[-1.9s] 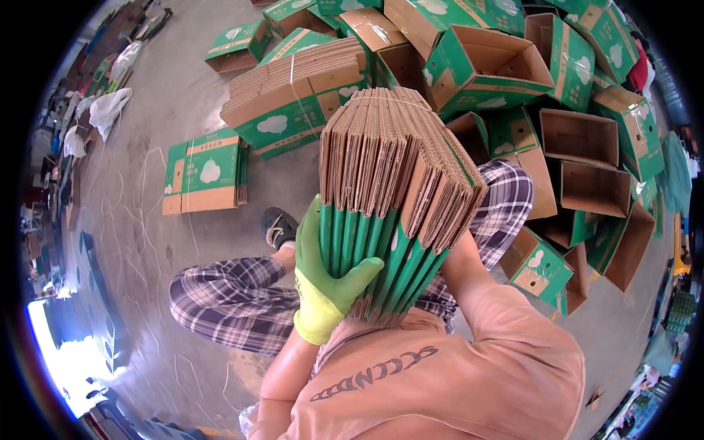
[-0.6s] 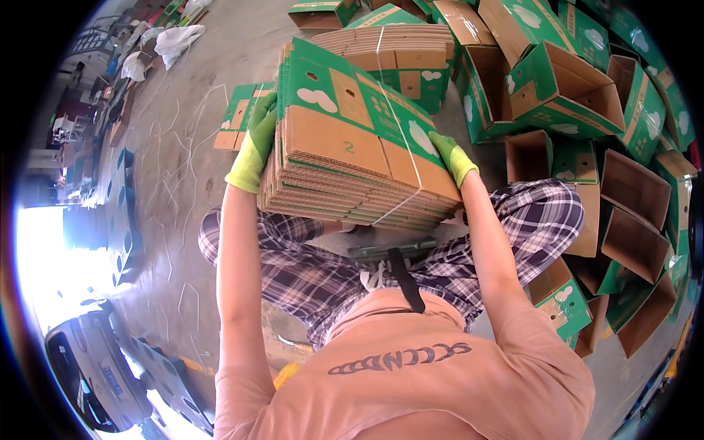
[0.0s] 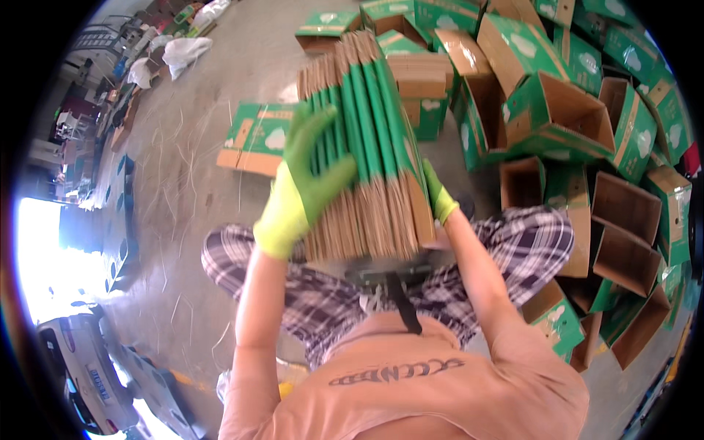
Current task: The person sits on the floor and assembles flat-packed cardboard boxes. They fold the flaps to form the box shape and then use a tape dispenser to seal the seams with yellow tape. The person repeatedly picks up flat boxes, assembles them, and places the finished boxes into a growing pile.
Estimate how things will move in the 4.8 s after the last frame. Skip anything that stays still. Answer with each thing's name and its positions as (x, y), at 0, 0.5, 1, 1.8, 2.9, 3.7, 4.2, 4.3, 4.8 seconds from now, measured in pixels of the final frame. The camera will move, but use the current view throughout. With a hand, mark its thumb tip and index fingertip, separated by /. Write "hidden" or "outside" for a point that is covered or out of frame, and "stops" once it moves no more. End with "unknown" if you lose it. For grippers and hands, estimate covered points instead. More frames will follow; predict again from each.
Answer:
bundle of flat green cardboard boxes: (363, 154) (367, 136) (381, 149) (404, 123) stops
curved knife with wooden handle: (287, 362) (287, 362) (287, 362) (287, 362) (287, 362) (276, 260) (423, 92) (416, 95) (407, 96)
white plastic strap: (383, 155) (356, 132) (386, 140) (402, 108) stops
left hand: (346, 170)/(330, 117) (429, 234)/(432, 192) (354, 87)/(337, 76) (356, 174)/(350, 157) (290, 289)/(277, 284) (290, 274)/(293, 280) (357, 114)/(339, 99) (328, 109)/(307, 110) (349, 114)/(325, 114)
right hand: (423, 162)/(397, 167) (455, 98)/(445, 111) (466, 174)/(450, 186) (462, 199)/(464, 174) (240, 304)/(229, 295) (496, 176)/(490, 166) (435, 112)/(445, 108) (435, 120)/(441, 107) (415, 103)/(417, 110)

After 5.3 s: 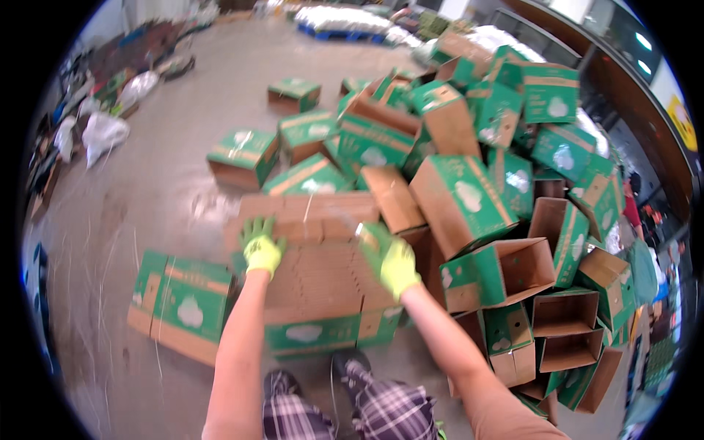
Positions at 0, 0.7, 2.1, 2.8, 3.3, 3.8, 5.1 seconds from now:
curved knife with wooden handle: (359, 229) (304, 255) outside stops
white plastic strap: (333, 390) (333, 390) (333, 390) (335, 365) (370, 408) outside hidden
left hand: (281, 243)/(272, 220) (290, 271)/(279, 247) unknown
right hand: (365, 242)/(367, 230) (332, 246)/(329, 246) (531, 374)/(533, 354) (352, 339)/(349, 332) (320, 321)/(325, 320) (380, 298)/(368, 296) outside/(443, 436)

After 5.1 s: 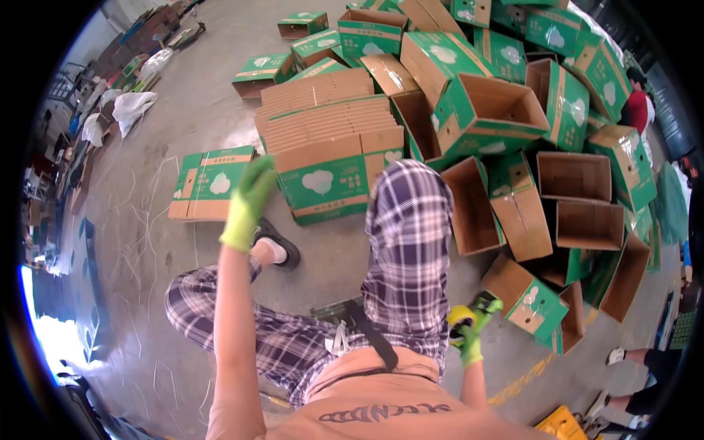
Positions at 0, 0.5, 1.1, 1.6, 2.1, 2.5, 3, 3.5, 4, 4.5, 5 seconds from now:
green tape dispenser with yellow tape: (472, 316) (485, 208) (427, 193) (369, 205) (310, 229) (364, 197) (320, 201) (320, 217) (274, 228) (409, 230) (336, 190)
green and brown cardboard box: (336, 178) (349, 182) (327, 222) (324, 235) (337, 234) (332, 226) (324, 234) (321, 235) (341, 231) (330, 228) (314, 249)
left hand: (273, 175)/(275, 162) (316, 175)/(310, 158) (273, 227)/(250, 229) (281, 247)/(278, 250) (290, 270)/(286, 261) (308, 232)/(274, 218) (288, 224)/(274, 214) (327, 257)/(320, 235) (332, 253)/(326, 231) (327, 256)/(309, 246) (290, 280)/(253, 274)
right hand: (462, 328)/(463, 321) (480, 205)/(473, 192) (403, 191)/(404, 186) (361, 214)/(366, 204) (314, 232)/(311, 220) (359, 206)/(362, 186) (332, 215)/(329, 190) (339, 225)/(325, 208) (258, 233)/(262, 228) (426, 233)/(409, 229) (343, 194)/(338, 191)

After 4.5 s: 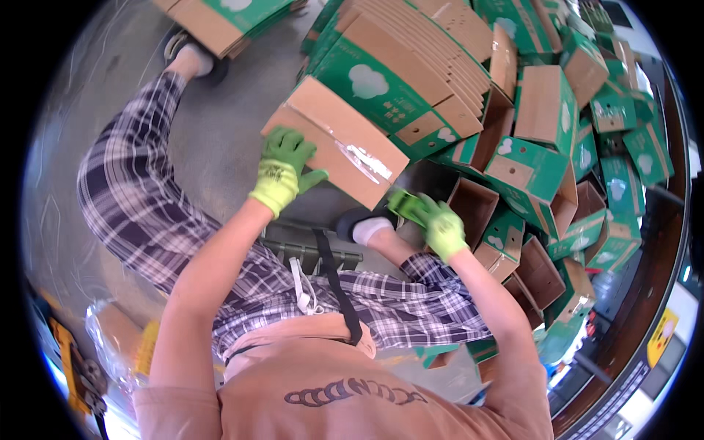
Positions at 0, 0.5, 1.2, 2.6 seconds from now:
green tape dispenser with yellow tape: (409, 207) (373, 111) (285, 129) (604, 287)
green and brown cardboard box: (336, 143) (299, 149) (306, 186) (637, 306)
left hand: (319, 176)/(310, 153) (256, 176)/(212, 140) (296, 206)/(282, 174) (607, 349)/(668, 318)
right hand: (422, 222)/(411, 207) (377, 121)/(373, 114) (268, 112)/(274, 113) (597, 302)/(601, 292)

